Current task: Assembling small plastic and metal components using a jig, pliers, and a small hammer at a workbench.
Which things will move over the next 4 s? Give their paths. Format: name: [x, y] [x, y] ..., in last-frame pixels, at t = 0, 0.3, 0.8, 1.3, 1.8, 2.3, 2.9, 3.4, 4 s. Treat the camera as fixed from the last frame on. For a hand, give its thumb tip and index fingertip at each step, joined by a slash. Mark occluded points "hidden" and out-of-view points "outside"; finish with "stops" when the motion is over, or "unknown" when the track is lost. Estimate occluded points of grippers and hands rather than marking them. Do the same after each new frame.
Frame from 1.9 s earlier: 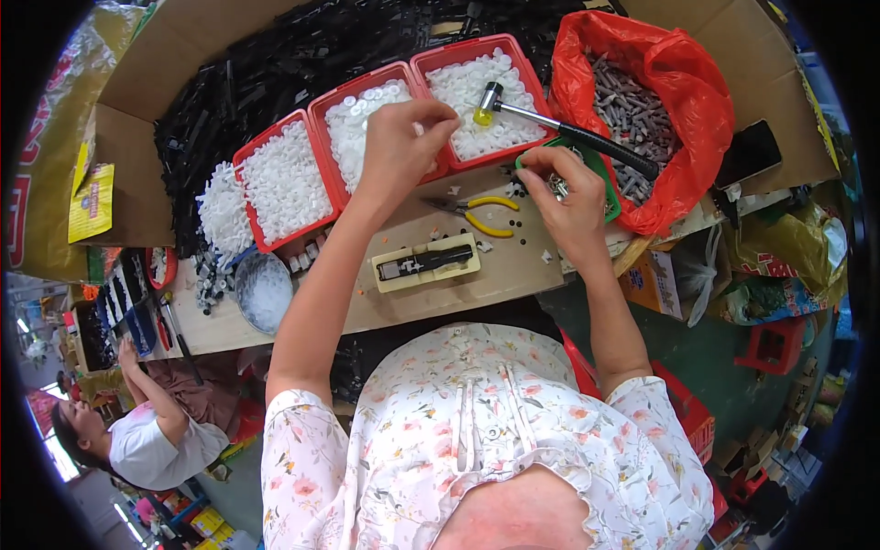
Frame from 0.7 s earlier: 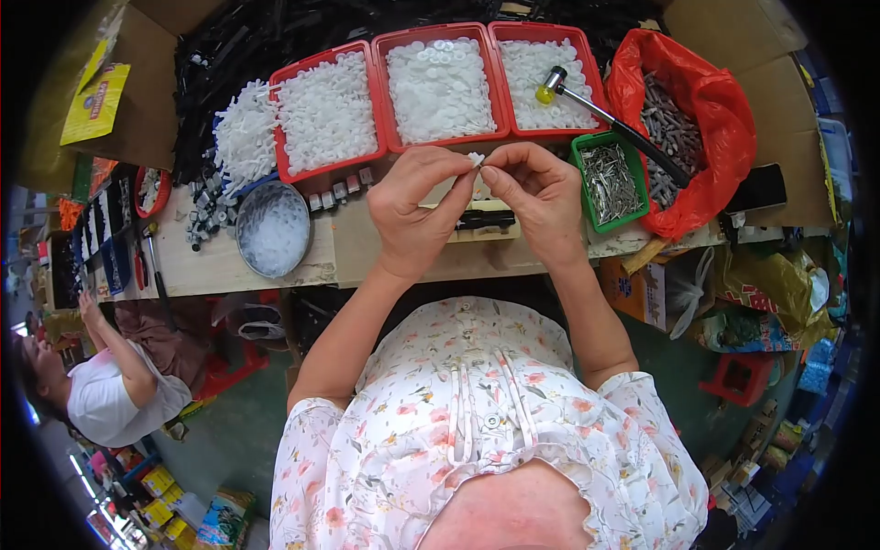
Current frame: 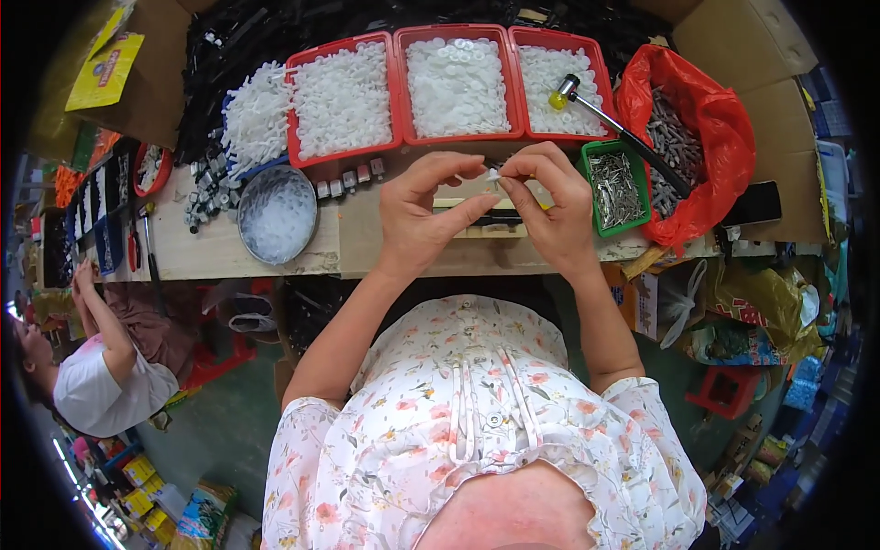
black casing half with mechanism: [488, 216] [488, 216] [488, 216] [469, 214] [462, 217] [474, 214] stops
left hand: [487, 196]/[482, 170] [489, 207]/[485, 177] [478, 220]/[472, 188] [466, 245]/[470, 225] [460, 249]/[469, 226] [463, 247]/[469, 223] [347, 148]/[340, 127] [284, 73]/[282, 62] [248, 120]/[243, 114]
right hand: [503, 182]/[507, 170] [497, 195]/[500, 185] [495, 208]/[495, 198] [488, 218]/[486, 209] [484, 233]/[473, 212] [669, 129]/[664, 117] [663, 126]/[662, 120] [667, 136]/[665, 127] [703, 132]/[703, 124]

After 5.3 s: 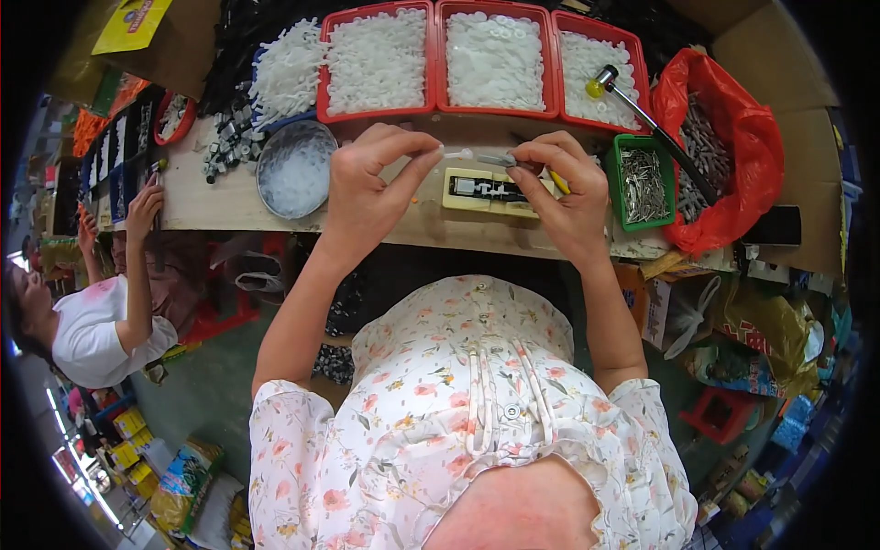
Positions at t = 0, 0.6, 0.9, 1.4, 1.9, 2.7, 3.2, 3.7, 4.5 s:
small grey plastic piece: [498, 159] [497, 174] [516, 185] [533, 193] stops
white plastic rod: [459, 154] [474, 169] [496, 180] [506, 187] hidden hidden hidden hidden hidden
left hand: [433, 156]/[429, 144] [456, 166]/[453, 156] [483, 181]/[481, 168] [491, 198]/[493, 176] [506, 201]/[509, 189] [500, 203]/[505, 173] [467, 187]/[470, 160] [469, 195]/[472, 171] [457, 163]/[460, 128]
right hand: [514, 172]/[515, 155] [512, 187]/[511, 164] [524, 203]/[527, 176] [547, 209]/[554, 188] [542, 212]/[547, 189] [590, 25]/[590, 16] outside outside outside

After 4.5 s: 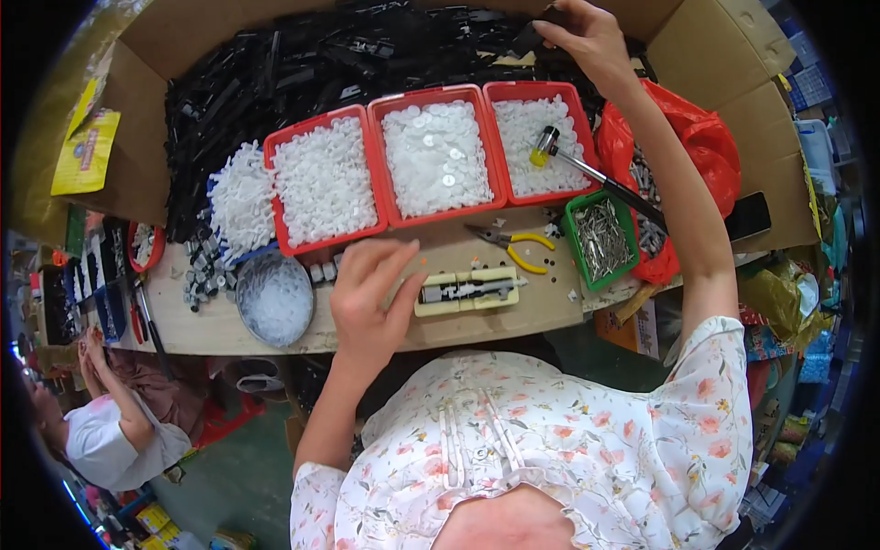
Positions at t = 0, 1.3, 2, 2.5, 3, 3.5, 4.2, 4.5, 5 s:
small hammer with yellow tip: [601, 179] [601, 179] [595, 172] [586, 269] [543, 299] [534, 330] [516, 305] [523, 321] [543, 319]
black plastic cover: [536, 30] [458, 282] [471, 282] [471, 281] [474, 278] [465, 277] [456, 280] [455, 282] [471, 277]
left hand: [417, 277]/[411, 247] [416, 282]/[405, 266] [455, 300]/[462, 282] [457, 298]/[462, 279] [461, 299]/[464, 281] [475, 319]/[475, 286] [441, 310]/[440, 285] [445, 306]/[443, 287] [469, 299]/[469, 280]
right hand: [540, 22]/[542, 16] [485, 290]/[481, 266] [581, 168]/[584, 152] [580, 264]/[578, 244] [536, 300]/[536, 280] [526, 299]/[517, 274] [512, 291]/[501, 269] [522, 307]/[512, 284] [538, 293]/[541, 270]

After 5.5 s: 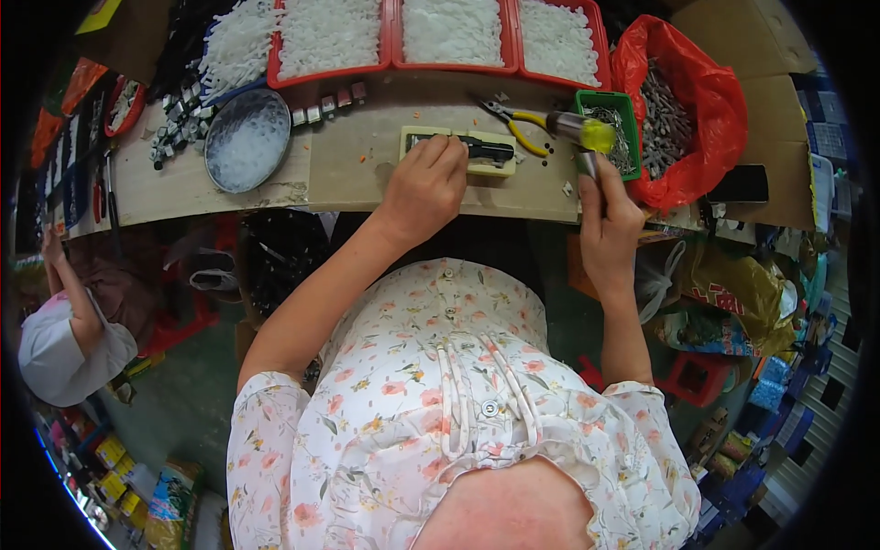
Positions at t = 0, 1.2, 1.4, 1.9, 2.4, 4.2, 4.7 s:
small hammer with yellow tip: [593, 183] [610, 81] stops
yellow-handled pliers: [513, 120] [518, 122] [528, 118] [537, 136] [523, 154] [499, 120] [499, 112]
black casing half with mechanism: hidden [400, 112] [398, 108] [445, 131] [448, 153] hidden hidden
black plastic cover: [467, 148] [400, 109] [398, 105] [445, 128] [448, 150] hidden hidden
left hand: [458, 175]/[461, 154] [405, 71]/[403, 76] [413, 52]/[410, 87] [483, 125]/[460, 134] [480, 159]/[467, 147] outside outside
right hand: [572, 181]/[578, 156] [533, 143]/[531, 123] [540, 134]/[539, 124] [552, 161]/[541, 137] [543, 173]/[535, 158] [527, 154]/[517, 122] [554, 92]/[546, 62]

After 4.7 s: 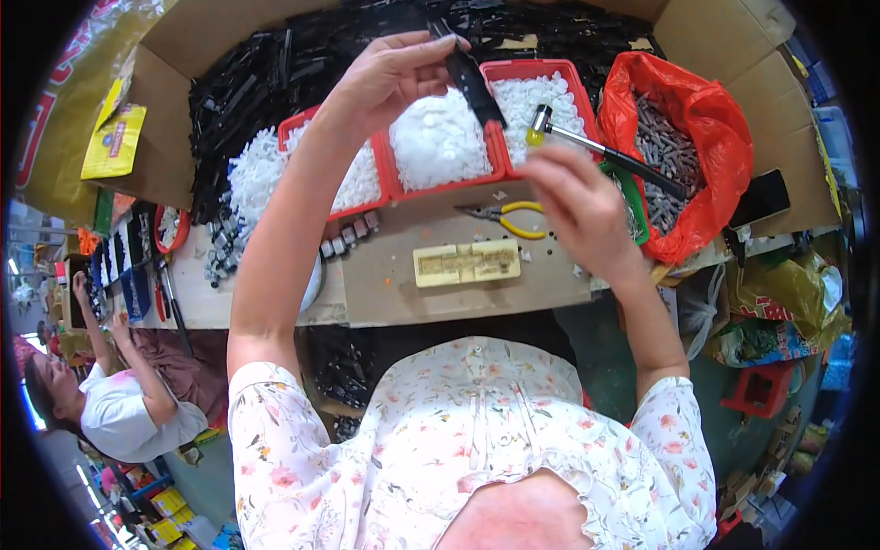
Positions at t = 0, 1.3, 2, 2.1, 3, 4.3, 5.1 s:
long black plastic casing half: [466, 76] [491, 219] [451, 240] [464, 243] [476, 227] stops
long black plastic casing half: hidden hidden [447, 224] [454, 233] [453, 252] [456, 258] [466, 262]
left hand: [441, 38]/[458, 39] [447, 48]/[444, 44] [444, 216]/[448, 212] [440, 230]/[441, 223] [433, 289]/[441, 264] [446, 294]/[447, 269] [349, 165]/[347, 166]
right hand: [536, 194]/[519, 172] [513, 239]/[508, 233] [478, 241]/[469, 227] [488, 258]/[476, 245] [484, 278]/[470, 260] [482, 269]/[475, 253] [612, 210]/[613, 206]

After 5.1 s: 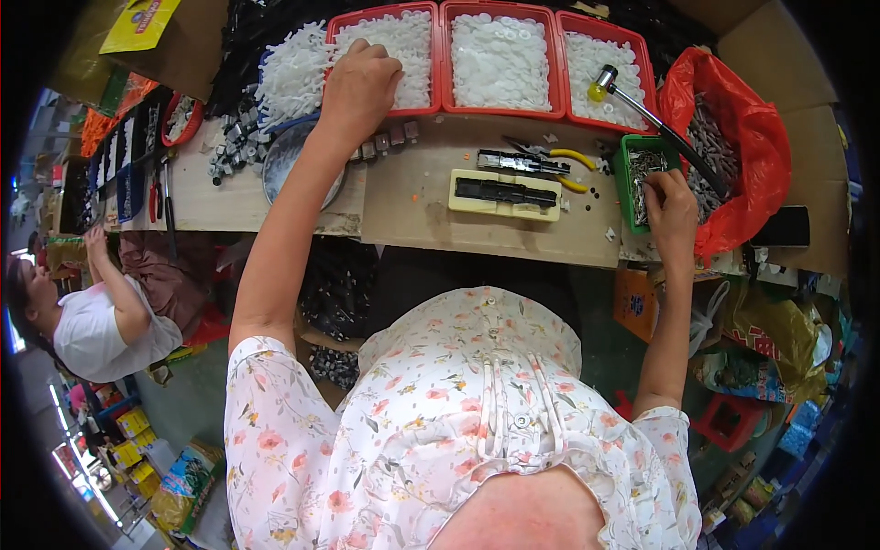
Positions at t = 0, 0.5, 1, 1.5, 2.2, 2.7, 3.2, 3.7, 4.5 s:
small white plastic gear: hidden [406, 67] [493, 132] [513, 161] [505, 163] [504, 165] [497, 167] [538, 190] [587, 215]
small metal pin: hidden [651, 183] [655, 183] [522, 162] [513, 167] [513, 172] [507, 175] [534, 191] [588, 217]
left hand: [396, 74]/[393, 74] [397, 68]/[399, 64] [488, 131]/[488, 125] [504, 164]/[505, 154] [493, 166]/[493, 154] [493, 168]/[494, 159] [485, 170]/[485, 160] [498, 196]/[501, 179] [408, 146]/[409, 130]
right hand: [652, 187]/[654, 183] [658, 186]/[662, 182] [659, 190]/[661, 185] [532, 173]/[532, 161] [522, 180]/[523, 170] [524, 186]/[524, 176] [519, 188]/[516, 179] [545, 200]/[550, 192] [595, 226]/[599, 222]

